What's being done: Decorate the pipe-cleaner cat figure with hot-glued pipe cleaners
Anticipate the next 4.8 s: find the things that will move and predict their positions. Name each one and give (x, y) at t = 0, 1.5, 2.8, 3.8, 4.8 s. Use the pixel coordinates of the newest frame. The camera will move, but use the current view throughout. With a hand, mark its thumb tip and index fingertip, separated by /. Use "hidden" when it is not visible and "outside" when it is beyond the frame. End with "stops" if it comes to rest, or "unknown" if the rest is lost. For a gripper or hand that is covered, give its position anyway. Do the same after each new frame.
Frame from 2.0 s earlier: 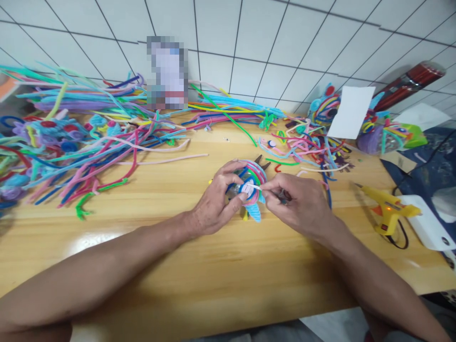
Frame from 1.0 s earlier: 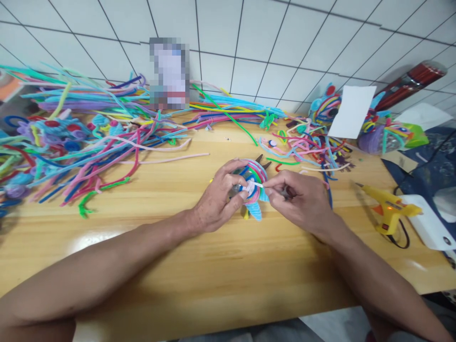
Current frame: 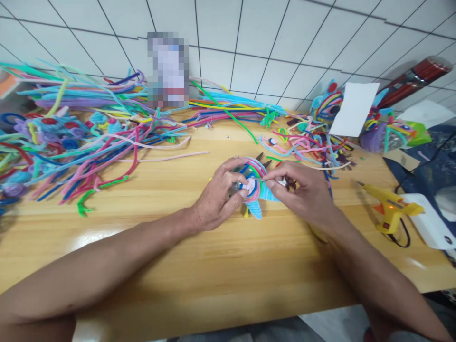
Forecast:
pipe-cleaner cat figure with blue ears: (252, 182) (251, 183) (250, 186) (253, 185) (261, 182)
left hand: (246, 194)/(249, 185) (245, 193)/(249, 184) (248, 194)/(253, 182) (250, 189)/(252, 178) (260, 197)/(263, 175)
right hand: (268, 181)/(264, 184) (269, 183)/(264, 189) (268, 186)/(263, 191) (329, 197)/(325, 197) unknown

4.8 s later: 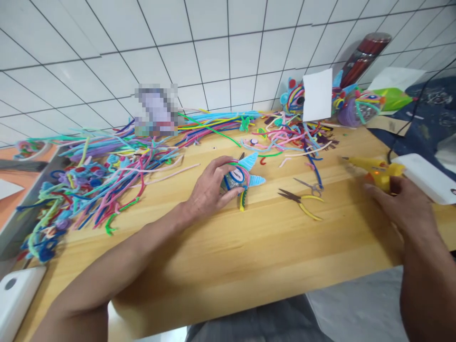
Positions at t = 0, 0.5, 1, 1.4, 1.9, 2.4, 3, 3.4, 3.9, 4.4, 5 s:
yellow hot glue gun: (358, 175) (348, 177) (276, 189) (272, 188) (267, 187) (266, 187) (266, 187) (264, 187) (265, 187) (264, 188) (270, 181)

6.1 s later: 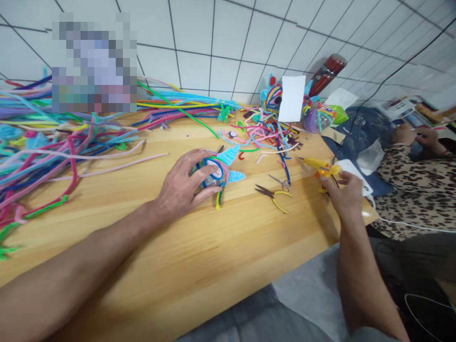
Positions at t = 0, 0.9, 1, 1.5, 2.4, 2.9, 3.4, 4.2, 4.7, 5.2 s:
left hand: (218, 188)/(220, 170) (219, 189)/(219, 171) (219, 189)/(219, 171) (220, 190)/(219, 171) (219, 190)/(218, 171) (219, 191)/(218, 171) (220, 191)/(218, 171) (216, 182)/(214, 152) (212, 172)/(213, 158) (210, 172)/(210, 158)
right hand: (321, 175)/(331, 175) (264, 160)/(262, 159) (270, 168)/(273, 168) (248, 168)/(252, 170) (226, 177)/(231, 180) (227, 178)/(231, 179) (227, 177)/(230, 179) (225, 179)/(229, 182) (224, 181)/(228, 185) (226, 183)/(228, 186)

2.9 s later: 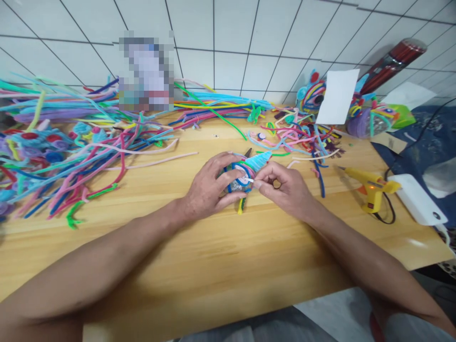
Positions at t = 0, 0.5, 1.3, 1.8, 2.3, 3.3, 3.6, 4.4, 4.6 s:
left hand: (245, 196)/(246, 176) (245, 197)/(247, 176) (244, 188)/(245, 157) (240, 177)/(242, 162) (238, 177)/(239, 161) (240, 181)/(235, 159) (240, 182)/(236, 160) stops
right hand: (254, 183)/(258, 186) (254, 183)/(258, 185) (252, 185)/(256, 189) (251, 187)/(255, 192) (253, 189)/(255, 193) (297, 174)/(298, 176) (292, 170)/(293, 171) (445, 130)/(425, 144) (276, 188)/(276, 178)

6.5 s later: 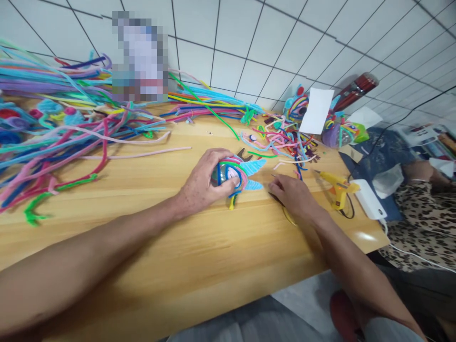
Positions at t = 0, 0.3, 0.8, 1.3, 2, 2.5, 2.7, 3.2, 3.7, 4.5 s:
right hand: (273, 183)/(276, 189) (284, 177)/(287, 176) (275, 194)/(277, 195) (304, 166)/(303, 165) (287, 171)/(283, 175) (288, 170)/(291, 172) (295, 164)/(290, 175) (304, 167)/(303, 161) unknown

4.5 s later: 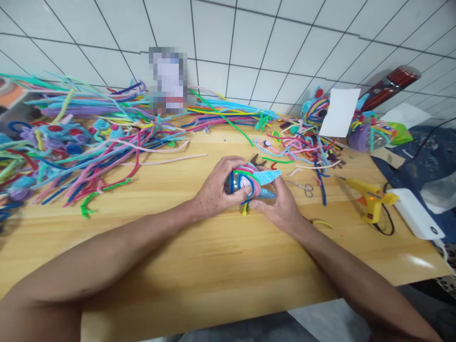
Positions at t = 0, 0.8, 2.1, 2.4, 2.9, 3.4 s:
pipe-cleaner cat figure with blue ears: (246, 183) (245, 184) (246, 182) (251, 185) (254, 183) (251, 174)
left hand: (249, 190)/(249, 167) (249, 189)/(250, 168) (251, 189)/(243, 163) (244, 174)/(246, 162) (258, 207)/(254, 159) (257, 199)/(237, 159)
right hand: (248, 201)/(259, 168) (282, 147)/(279, 156) (247, 201)/(255, 178) (247, 200)/(256, 178) (266, 197)/(273, 165) (251, 196)/(257, 169)

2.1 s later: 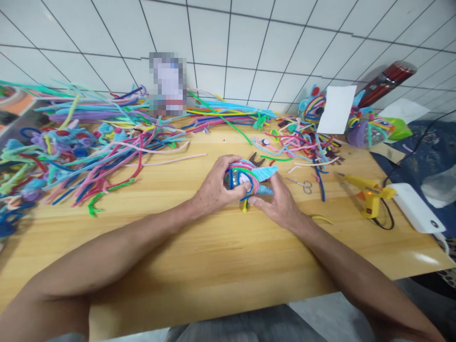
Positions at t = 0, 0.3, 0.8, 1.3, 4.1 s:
left hand: (250, 185)/(242, 161) (242, 171)/(244, 160) (256, 203)/(252, 157) (255, 195)/(235, 158) (264, 278)/(268, 238)
right hand: (246, 197)/(253, 176) (246, 197)/(255, 176) (264, 193)/(271, 163) (250, 192)/(256, 167) (254, 268)/(238, 249)

